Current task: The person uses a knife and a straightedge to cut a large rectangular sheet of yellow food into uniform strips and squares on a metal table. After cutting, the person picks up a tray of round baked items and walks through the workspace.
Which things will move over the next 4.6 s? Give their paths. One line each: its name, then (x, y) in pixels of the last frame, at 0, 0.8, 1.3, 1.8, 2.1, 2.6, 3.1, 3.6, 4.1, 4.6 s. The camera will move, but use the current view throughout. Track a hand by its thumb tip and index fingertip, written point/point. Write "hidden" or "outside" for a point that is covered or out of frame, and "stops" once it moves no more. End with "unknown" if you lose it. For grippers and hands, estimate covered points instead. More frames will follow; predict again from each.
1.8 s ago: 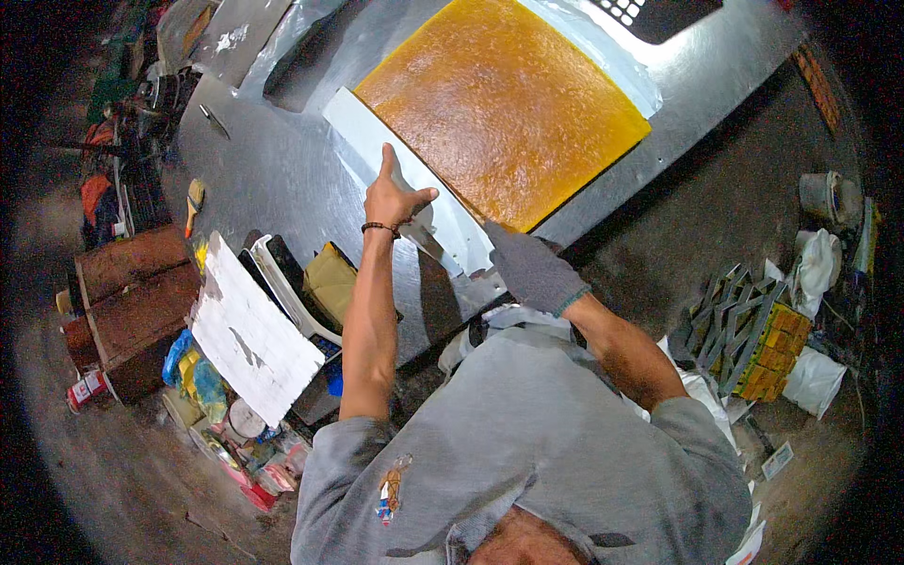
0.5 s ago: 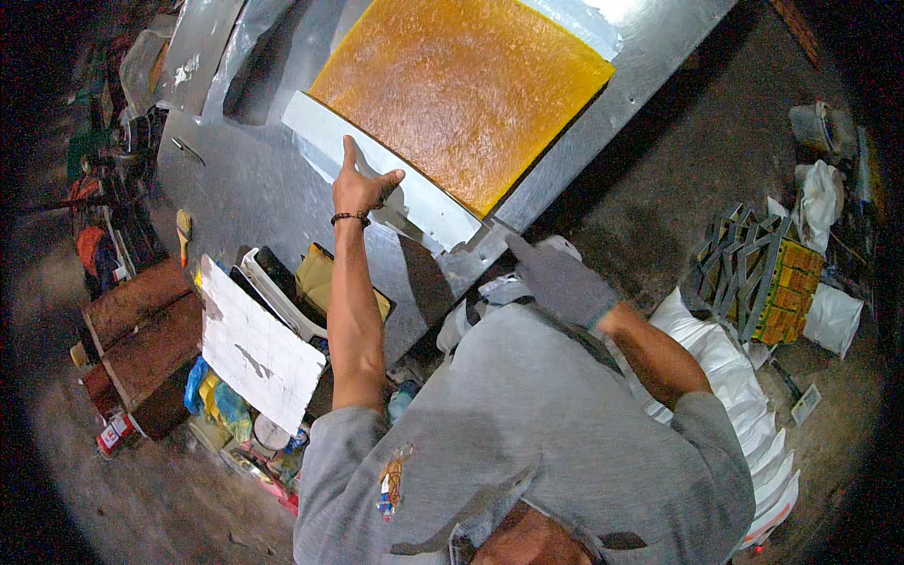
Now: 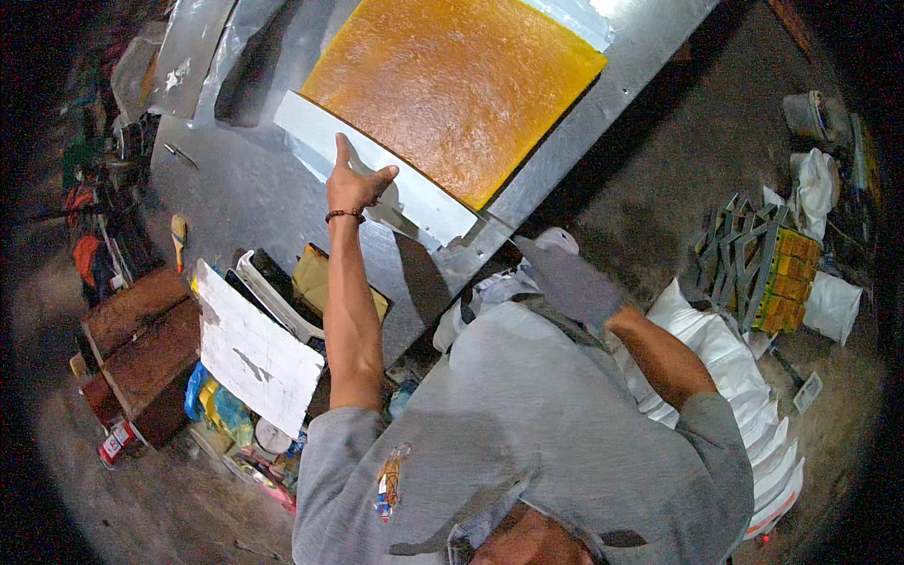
white straightedge: (377, 169) (377, 164) (383, 138) (394, 126) (398, 124) (398, 120) (396, 120) (400, 119) (399, 121) (397, 131)
long knife with black handle: (508, 239) (460, 169) (469, 130) (489, 112) (497, 110) (500, 120) (497, 121) (503, 115) (491, 109) (351, 77)
left hand: (397, 171)/(335, 137) (399, 143)/(337, 132) (415, 121)/(353, 110) (425, 109)/(365, 103) (430, 106)/(371, 100) (436, 100)/(376, 93) (442, 106)/(375, 89) (441, 111)/(376, 94) (441, 118)/(375, 98) (439, 144)/(367, 109)
right hand: (528, 275)/(522, 243) (486, 237)/(501, 216) (485, 203)/(500, 199) (500, 189)/(514, 189) (508, 185)/(517, 179) (504, 184)/(511, 179) (497, 191)/(511, 181) (507, 182)/(519, 176) (510, 178)/(523, 168) (386, 104)/(379, 77)

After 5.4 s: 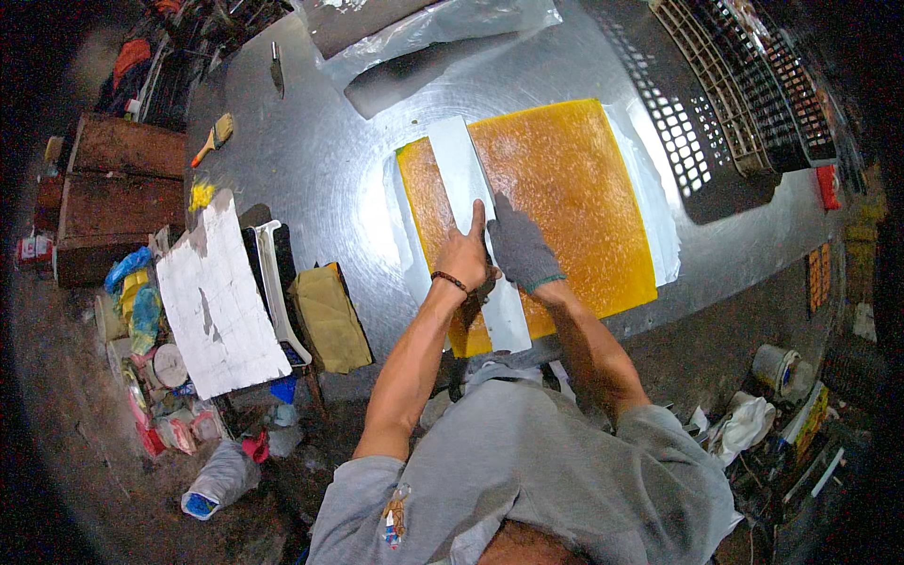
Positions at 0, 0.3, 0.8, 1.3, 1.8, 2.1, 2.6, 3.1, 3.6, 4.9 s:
long knife with black handle: (486, 178) (484, 171) (489, 194) (491, 195) (502, 233) (508, 246) (523, 292) (527, 316) (534, 335) (529, 373)
left hand: (493, 276)/(472, 201) (492, 270)/(472, 197) (486, 267)/(465, 198) (474, 251)/(465, 192) (482, 266)/(465, 190) (482, 266)/(461, 191) (478, 263)/(459, 187) stops
right hand: (491, 221)/(501, 197) (488, 213)/(498, 188) (492, 233)/(497, 206) (495, 245)/(501, 222) (505, 280)/(512, 258) (507, 293)/(514, 270) (522, 332)/(527, 310) (527, 357)/(530, 327) (525, 364)/(531, 330) (538, 430)/(544, 408)

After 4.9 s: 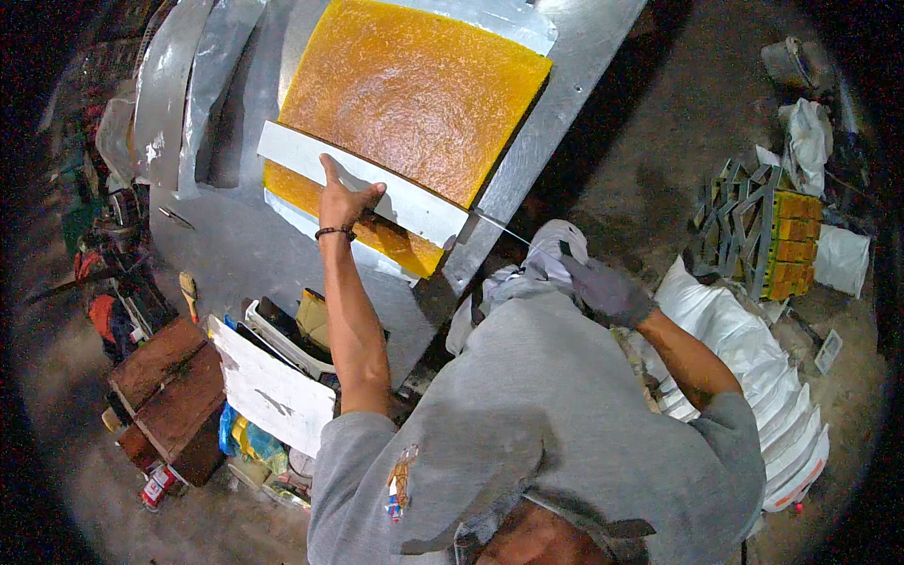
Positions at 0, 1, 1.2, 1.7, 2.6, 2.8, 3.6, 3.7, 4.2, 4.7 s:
white straightedge: (363, 182) (375, 150) (384, 138) (384, 132) (390, 121) (389, 124) (388, 129) (387, 132) (380, 139) (381, 140)
long knife with black handle: (517, 237) (458, 124) (467, 110) (470, 102) (486, 90) (480, 96) (455, 94) (432, 81) (321, 95) (316, 94)
left hand: (383, 188)/(318, 158) (396, 135)/(330, 136) (407, 118)/(342, 122) (405, 112)/(340, 118) (417, 116)/(348, 103) (416, 118)/(346, 105) (415, 130)/(344, 114) (417, 132)/(345, 116) (412, 145)/(341, 124) (414, 149)/(343, 125)
right hand: (571, 284)/(563, 257) (487, 199)/(501, 188) (497, 185)/(510, 175) (501, 172)/(513, 164) (504, 163)/(521, 154) (497, 166)/(515, 157) (501, 149)/(511, 137) (478, 135)/(482, 116) (355, 111)/(350, 92) (349, 111)/(342, 93)

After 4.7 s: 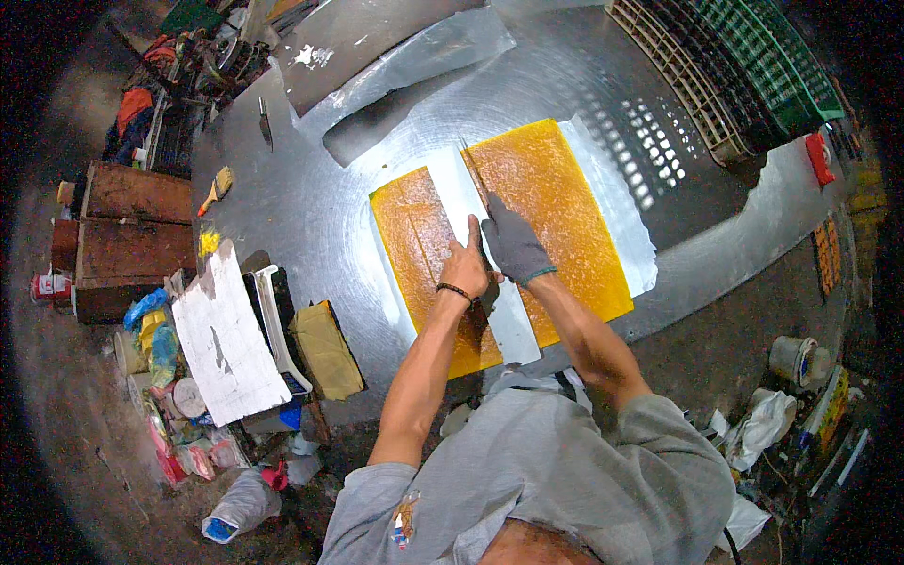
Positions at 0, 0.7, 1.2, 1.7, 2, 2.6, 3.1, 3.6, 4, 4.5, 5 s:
long knife with black handle: (477, 182) (477, 191) (484, 204) (486, 205) (499, 238) (508, 258) (525, 307) (532, 325) (535, 336) (537, 352) (540, 364)
left hand: (498, 281)/(468, 217) (491, 283)/(466, 216) (485, 275)/(464, 214) (467, 258)/(464, 211) (478, 272)/(462, 211) (482, 276)/(458, 209) (480, 275)/(457, 208) stops
right hand: (489, 223)/(493, 199) (486, 228)/(492, 206) (492, 241)/(495, 224) (495, 246)/(497, 225) (506, 278)/(509, 260) (511, 301)/(515, 280) (530, 344)/(533, 320) (534, 366)/(535, 340) (541, 378)/(541, 347) (542, 387)/(546, 357) (544, 403)/(547, 378)

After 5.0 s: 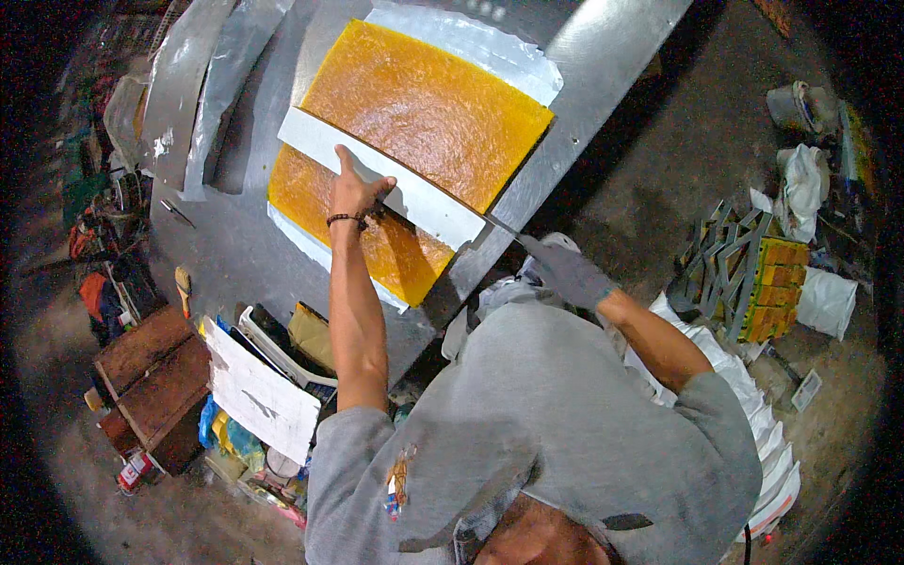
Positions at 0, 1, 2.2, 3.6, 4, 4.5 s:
white straightedge: (381, 178) (393, 144) (403, 131) (405, 134) stops
long knife with black handle: (508, 230) (489, 127) (494, 120) (397, 87) (342, 90) (345, 90)
left hand: (392, 182)/(334, 147) (417, 124)/(348, 122) (433, 109)/(365, 110) (431, 137)/(365, 116) (427, 148)/(365, 122) (426, 150)/(366, 121)
right hand: (538, 266)/(527, 240) (507, 204)/(517, 196) (512, 189)/(519, 188) (436, 119)/(431, 94) (375, 111)/(371, 94) (373, 109)/(374, 98)

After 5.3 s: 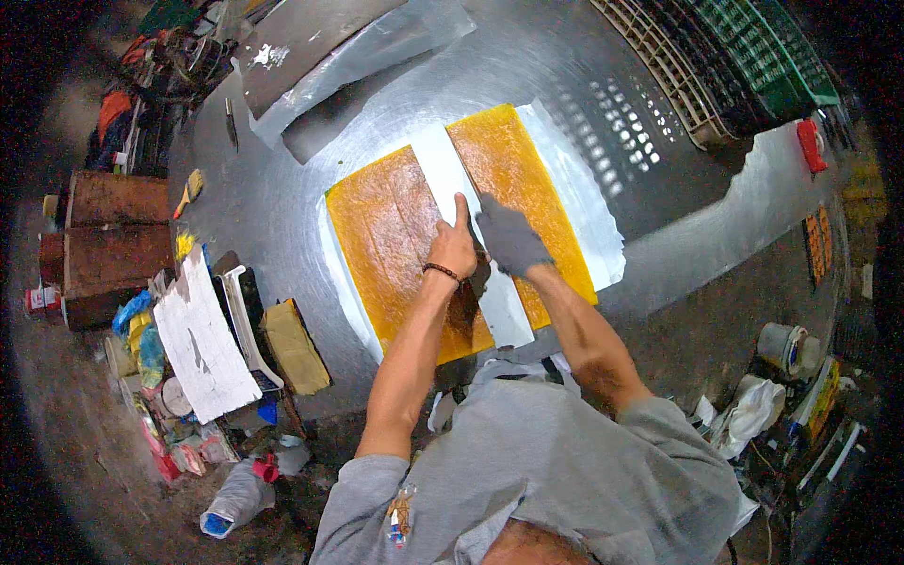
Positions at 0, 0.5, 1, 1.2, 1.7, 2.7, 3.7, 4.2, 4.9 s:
long knife with black handle: (470, 181) (479, 183) (485, 214) (498, 245) (496, 243) (530, 328) (533, 331) (528, 328) (532, 283)
left hand: (483, 255)/(453, 193) (462, 239)/(454, 190) (473, 253)/(447, 187) (475, 256)/(447, 188) (470, 250)/(442, 185) (469, 250)/(441, 184) (472, 246)/(444, 181) (473, 244)/(442, 180) (494, 228)/(441, 177)
right hand: (483, 212)/(485, 203) (487, 217)/(489, 208) (495, 251)/(494, 238) (505, 276)/(506, 258) (502, 286)/(504, 266) (531, 360)/(532, 334) (534, 366)/(538, 336) (529, 357)/(533, 330) (523, 345)/(538, 339)

